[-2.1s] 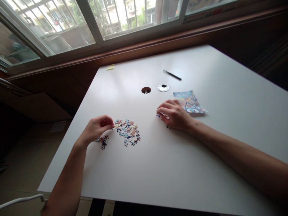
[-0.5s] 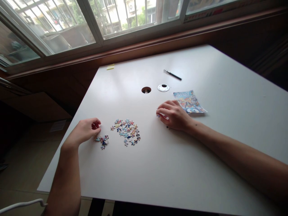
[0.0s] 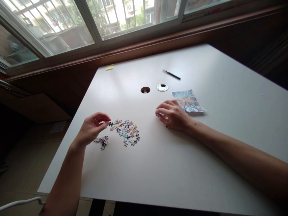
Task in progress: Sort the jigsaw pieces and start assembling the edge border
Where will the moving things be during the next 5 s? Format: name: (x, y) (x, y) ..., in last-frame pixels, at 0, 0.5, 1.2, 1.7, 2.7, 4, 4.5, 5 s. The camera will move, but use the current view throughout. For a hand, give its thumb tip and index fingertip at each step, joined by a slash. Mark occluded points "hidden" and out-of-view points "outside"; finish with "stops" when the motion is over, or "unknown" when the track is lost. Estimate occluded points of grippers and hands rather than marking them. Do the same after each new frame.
light blue jigsaw piece: (111, 124) (112, 129) (113, 134) stops
dark patterned jigsaw piece: hidden hidden hidden hidden (98, 135) (136, 129) (143, 142) (152, 118)
left hand: (110, 123)/(108, 119) (112, 128)/(110, 129) (112, 131)/(109, 133) (99, 124)/(101, 125) (100, 134)/(97, 134) (128, 141)/(136, 132) (131, 155)/(143, 145) (125, 134)/(128, 132)
right hand: (160, 114)/(158, 116) (160, 114)/(158, 116) (160, 115)/(158, 116) (160, 115)/(158, 116) (160, 115)/(158, 116) (156, 119)/(153, 120) (146, 140)/(145, 141) (157, 117)/(156, 119)

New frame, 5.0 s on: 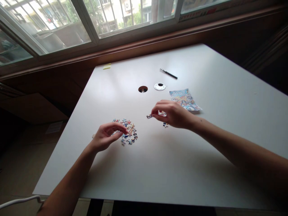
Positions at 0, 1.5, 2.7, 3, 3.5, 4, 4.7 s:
dark patterned jigsaw piece: (149, 116) (160, 114) hidden hidden hidden hidden hidden
teal jigsaw piece: hidden (95, 135) (126, 130) (129, 132) (138, 142) (155, 115) (159, 120)
left hand: (122, 133)/(126, 131) (93, 137)/(96, 135) (125, 136)/(122, 129) (128, 138)/(124, 133) (137, 146)/(135, 146) (128, 136)/(129, 133) (109, 120)/(109, 119)
right hand: (154, 116)/(153, 117) (164, 116)/(166, 117) (157, 126)/(157, 129) (149, 140)/(141, 138) (139, 143)/(142, 144) (159, 116)/(160, 118) (162, 119)/(164, 121)

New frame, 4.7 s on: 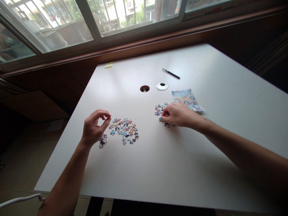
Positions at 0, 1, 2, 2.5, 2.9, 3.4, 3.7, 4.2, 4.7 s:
gray multicolored jigsaw piece: hidden (100, 134) (109, 128) (126, 130) (133, 136) (140, 141) (140, 140) (140, 137) (148, 119)
left hand: (111, 119)/(110, 118) (100, 136)/(102, 135) (110, 132)/(111, 129) (125, 134)/(125, 130) (131, 138)/(132, 136) (137, 143)/(137, 143) (136, 142)/(137, 142) (135, 141)/(136, 142) (134, 139)/(134, 140)
right hand: (164, 118)/(166, 121) (163, 116)/(167, 117) (164, 115)/(166, 117) (159, 120)/(160, 120) (151, 133)/(151, 133) (145, 142)/(144, 143) (147, 141)/(145, 142) (146, 138)/(146, 139) (151, 120)/(152, 122)

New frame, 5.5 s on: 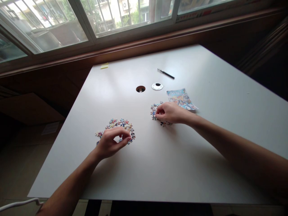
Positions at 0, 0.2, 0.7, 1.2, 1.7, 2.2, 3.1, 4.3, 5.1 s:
purple patterned jigsaw piece: hidden hidden hidden hidden (101, 135) (102, 134) (122, 129) (139, 138) (153, 119)
left hand: (129, 139)/(129, 140) (129, 139)/(129, 140) (129, 139)/(129, 139) (112, 124)/(111, 125) (99, 134)/(103, 132) (100, 134)/(101, 133) (120, 133)/(120, 129) (131, 147)/(134, 145) (126, 141)/(129, 139)
right hand: (158, 117)/(159, 119) (158, 117)/(159, 118) (159, 117)/(158, 118) (159, 117)/(159, 118) (160, 116)/(160, 117) (159, 116)/(159, 117) (149, 124)/(149, 126) (143, 139)/(143, 140) (156, 117)/(160, 119)

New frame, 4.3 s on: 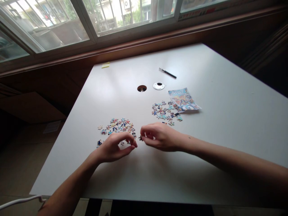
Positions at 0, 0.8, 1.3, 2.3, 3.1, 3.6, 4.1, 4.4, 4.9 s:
purple patterned jigsaw piece: (141, 139) (155, 119) stops
yellow-green jigsaw piece: (100, 127) (100, 127) (100, 125) (100, 122) (129, 137) (135, 142) (136, 145) stops
left hand: (132, 148)/(135, 146) (127, 141)/(130, 140) (107, 124)/(109, 124) (99, 123)/(103, 121) (129, 142)/(127, 135) (134, 149)/(131, 143) (135, 150)/(134, 143) (135, 149)/(140, 145) (135, 148)/(135, 146)
right hand: (145, 139)/(144, 141) (157, 117)/(161, 119) (157, 117)/(161, 118) (157, 117)/(160, 118) (146, 135)/(146, 136) (141, 143)/(139, 143) (141, 145)/(141, 146) stops

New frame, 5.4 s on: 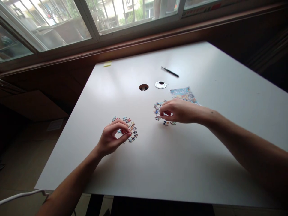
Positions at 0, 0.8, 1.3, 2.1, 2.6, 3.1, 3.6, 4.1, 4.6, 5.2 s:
dark blue jigsaw piece: hidden hidden (102, 139) (102, 122) (132, 137) (139, 146) (141, 127) (139, 129) stops
left hand: (130, 135)/(129, 135) (104, 117)/(105, 116) (102, 138)/(105, 134) (104, 125)/(103, 120) (133, 143)/(132, 132) (136, 151)/(142, 144) (114, 123)/(116, 122) (105, 133)/(105, 131) (102, 134)/(103, 133) (105, 138)/(109, 135)
right hand: (164, 117)/(165, 120) (169, 116)/(170, 120) (168, 117)/(169, 121) (165, 119)/(167, 123) (148, 132)/(146, 131) (144, 143)/(144, 144) (147, 127)/(147, 128) (145, 129)/(147, 131) stops

